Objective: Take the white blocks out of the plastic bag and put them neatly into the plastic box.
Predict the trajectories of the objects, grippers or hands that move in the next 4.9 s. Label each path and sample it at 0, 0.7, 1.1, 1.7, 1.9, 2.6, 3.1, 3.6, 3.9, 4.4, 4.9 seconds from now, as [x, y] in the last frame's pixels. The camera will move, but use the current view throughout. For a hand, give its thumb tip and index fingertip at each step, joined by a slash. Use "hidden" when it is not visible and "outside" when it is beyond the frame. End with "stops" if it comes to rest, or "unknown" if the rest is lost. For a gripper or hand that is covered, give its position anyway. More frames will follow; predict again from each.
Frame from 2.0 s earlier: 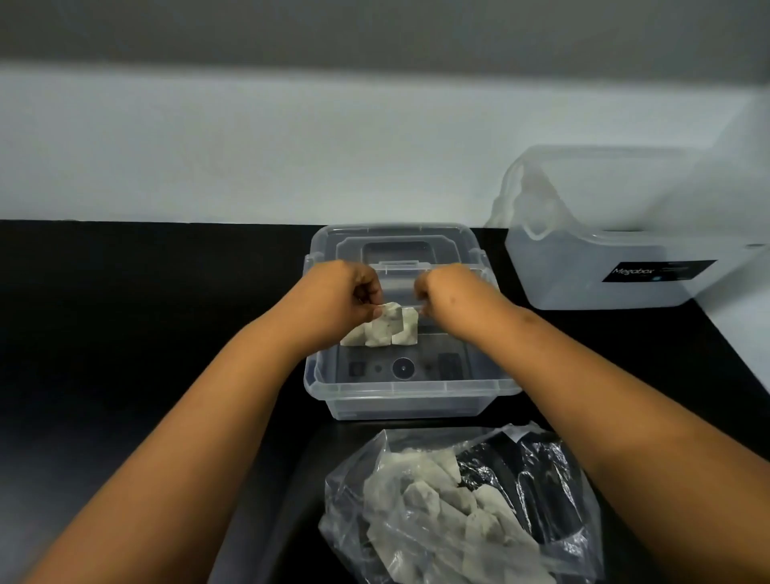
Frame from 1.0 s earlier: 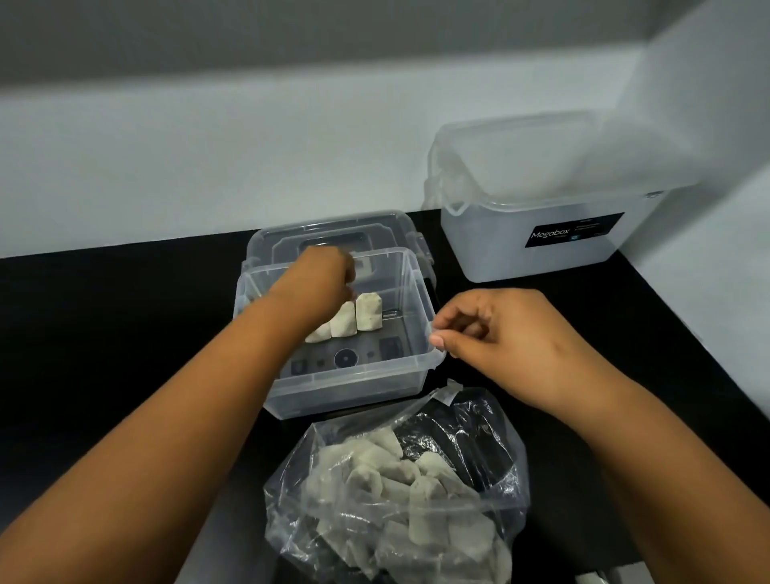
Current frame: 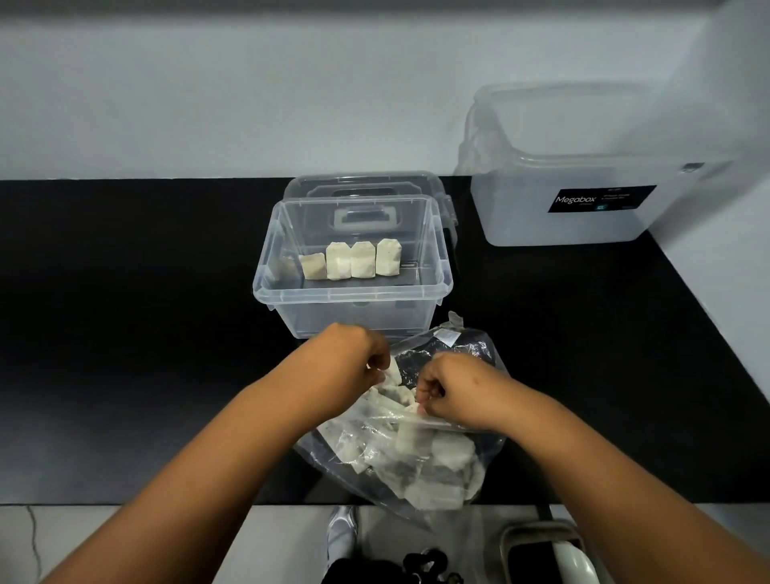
white tea bag: hidden [411, 363] [408, 237] [397, 258] [402, 261] [410, 248] stops
white tea bag: hidden [374, 388] [355, 282] [342, 250] [341, 251] [395, 268] [409, 266] stops
left hand: [385, 372]/[387, 364] [366, 381]/[370, 377] [357, 269]/[360, 264] [344, 245]/[349, 239] [344, 246]/[348, 242] [396, 260]/[398, 255] [406, 255]/[408, 248] [400, 266]/[399, 258] [400, 345]/[400, 337] [404, 374]/[405, 369] [437, 414]/[440, 401]
right hand: [427, 402]/[418, 400] [421, 348]/[423, 349] [420, 221]/[422, 218] [411, 230]/[404, 237] [404, 233]/[404, 238] [436, 221]/[435, 225] [446, 265]/[458, 273] [431, 354]/[429, 351] [427, 384]/[417, 378] [432, 390]/[431, 389] [465, 366]/[468, 366]

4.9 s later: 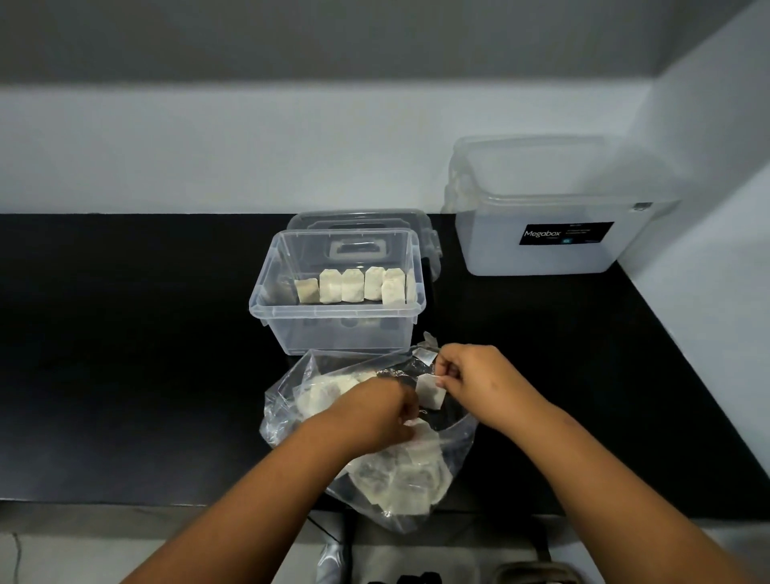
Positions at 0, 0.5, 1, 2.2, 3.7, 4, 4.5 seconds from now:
white tea bag: [430, 391] [426, 395] [421, 362] [366, 290] stops
white tea bag: hidden [415, 432] [399, 386] [341, 291] [348, 291] stops
left hand: [411, 425]/[415, 413] [411, 431]/[413, 423] [403, 384]/[395, 369] [333, 284]/[339, 278] [356, 358]/[348, 357] [367, 397]/[364, 385] [375, 381]/[381, 379]
right hand: [437, 379]/[438, 379] [436, 383]/[437, 383] [429, 348]/[428, 349] [381, 274]/[374, 276] [386, 408]/[388, 410] [379, 425]/[388, 422] [430, 388]/[426, 384]

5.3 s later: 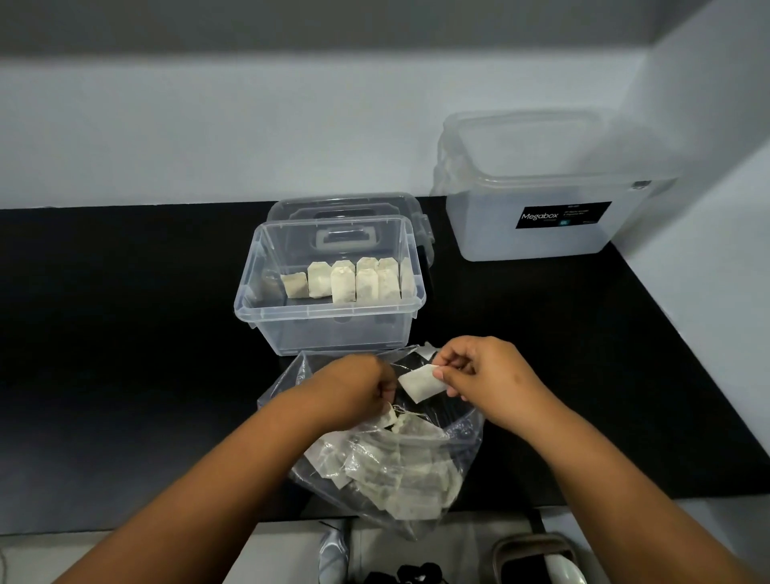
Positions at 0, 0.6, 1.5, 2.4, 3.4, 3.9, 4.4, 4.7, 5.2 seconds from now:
white tea bag: [422, 383] [398, 306] [322, 293] [338, 281] stops
white tea bag: [383, 417] [347, 319] [292, 272] [305, 295] [299, 291] stops
white tea bag: hidden hidden hidden hidden hidden hidden [436, 369] [446, 382] [436, 381]
left hand: [385, 401]/[390, 402] [338, 306]/[334, 300] [282, 246]/[288, 243] [298, 277]/[299, 268] [318, 271]/[309, 273] [353, 348]/[349, 342] [402, 398]/[400, 399] [408, 421]/[408, 413] [412, 412]/[405, 406]
right hand: [437, 371]/[434, 369] [419, 302]/[415, 293] [323, 271]/[320, 275] [329, 252]/[331, 256] [381, 386]/[382, 386] [372, 411]/[382, 409] [445, 365]/[448, 368] [453, 377]/[455, 376] [445, 372]/[448, 374]

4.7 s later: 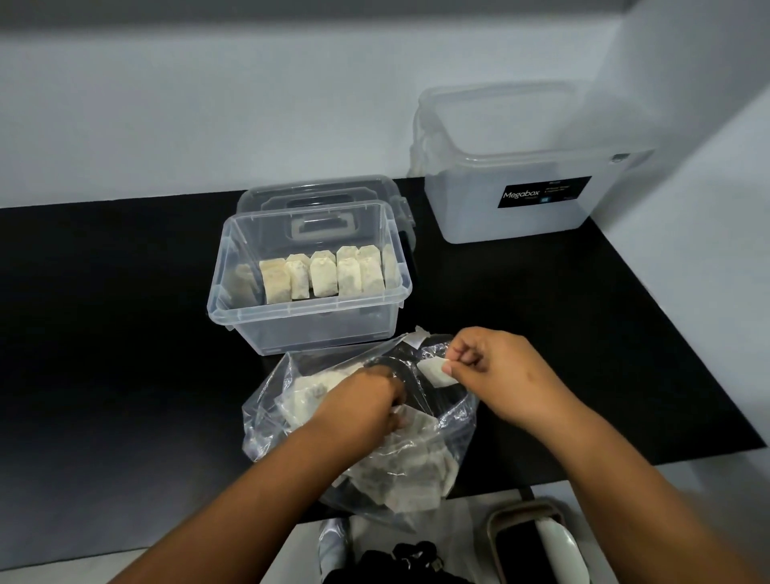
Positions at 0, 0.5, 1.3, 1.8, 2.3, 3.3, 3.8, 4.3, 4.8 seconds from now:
white tea bag: [437, 371] [427, 371] [346, 253] [363, 287] [358, 277] [365, 280] stops
white tea bag: [413, 421] [416, 408] [294, 248] [311, 280] [332, 287] [340, 288] stops
white tea bag: hidden hidden hidden hidden hidden hidden hidden [368, 395] [351, 380]
left hand: [400, 411]/[400, 404] [404, 403]/[396, 398] [289, 235]/[297, 227] [314, 276]/[317, 262] [333, 284]/[337, 270] [344, 268]/[338, 262] [336, 371]/[333, 364] [351, 382]/[343, 375] [328, 391]/[327, 383]
right hand: [443, 366]/[446, 365] [435, 361]/[439, 363] [349, 238]/[345, 238] [369, 268]/[362, 268] [361, 249]/[364, 258] [363, 357]/[363, 354] [346, 402]/[351, 384] [378, 404]/[387, 396] [376, 379]/[369, 378]

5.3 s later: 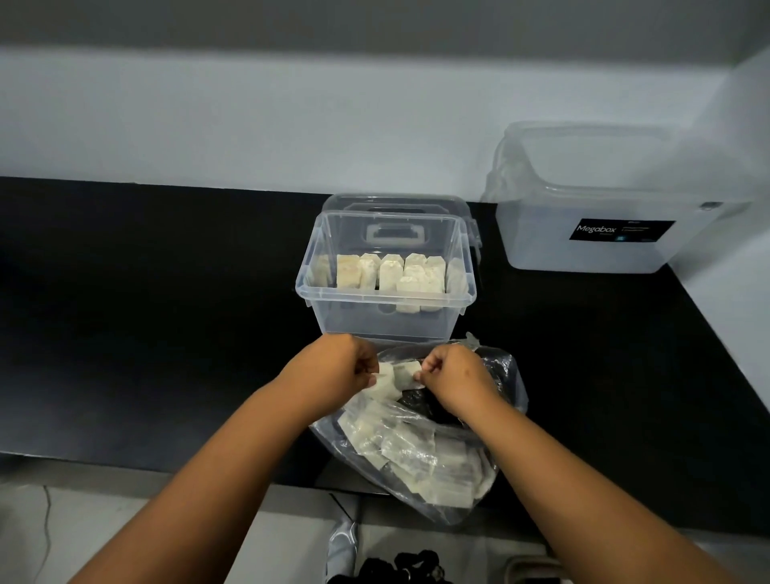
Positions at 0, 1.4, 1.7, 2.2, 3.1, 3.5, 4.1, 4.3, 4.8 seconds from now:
clear plastic bag: [419, 431] [419, 431] [419, 431] [419, 431] [419, 431] [418, 428] [406, 423] stops
white tea bag: [408, 374] [382, 290] [382, 289] [385, 281] stops
white tea bag: [383, 382] [355, 263] [354, 271] [360, 288] stops
white tea bag: hidden hidden hidden hidden hidden hidden [367, 381] [363, 379] [395, 384]
left hand: [376, 378]/[376, 372] [349, 248]/[354, 249] [356, 256]/[361, 258] [368, 273]/[371, 270] [384, 246]/[394, 248] [363, 447]/[400, 368] [359, 455]/[356, 416] [359, 455]/[354, 413] [368, 445]/[361, 406]
right hand: [416, 373]/[425, 379] [389, 276]/[384, 278] [386, 270]/[381, 272] [392, 262]/[395, 260] [415, 303]/[420, 306] [429, 387]/[429, 389] [376, 389]/[379, 378] [365, 387]/[380, 389] [401, 390]/[411, 384]

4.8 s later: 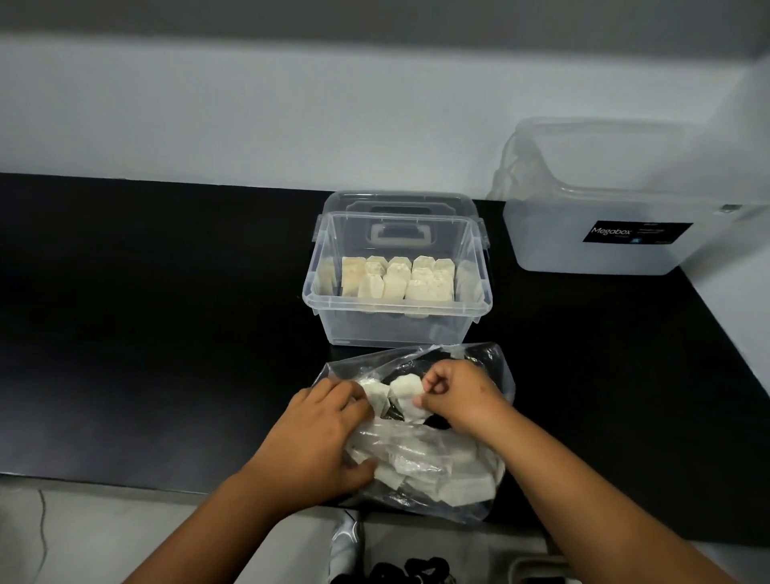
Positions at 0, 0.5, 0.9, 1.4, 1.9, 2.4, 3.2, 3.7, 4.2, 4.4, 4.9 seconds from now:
white tea bag: [408, 396] [432, 403] [445, 406] [481, 386] [473, 382] [469, 358] [354, 292] stops
white tea bag: [374, 396] [374, 396] [406, 402] [444, 409] [442, 395] [434, 385] [311, 218] [312, 217] [439, 280] [447, 293] [452, 275]
left hand: [383, 463]/[373, 420] [386, 405]/[376, 399] [421, 395]/[427, 382] [432, 401]/[437, 391] [439, 395]/[453, 371] [441, 370]/[441, 367] [311, 215]/[314, 210] [318, 221]/[322, 216] [444, 275]/[442, 273] [446, 288]/[447, 286] [457, 254]/[449, 252]
right hand: [413, 402]/[425, 397] [439, 408]/[422, 385] [456, 389]/[452, 391] [489, 375]/[485, 379] [479, 369]/[473, 372] [476, 343]/[471, 343] [353, 277]/[350, 279] [364, 259]/[362, 261] [477, 235]/[474, 239] [502, 249]/[497, 252] [480, 293]/[477, 295]

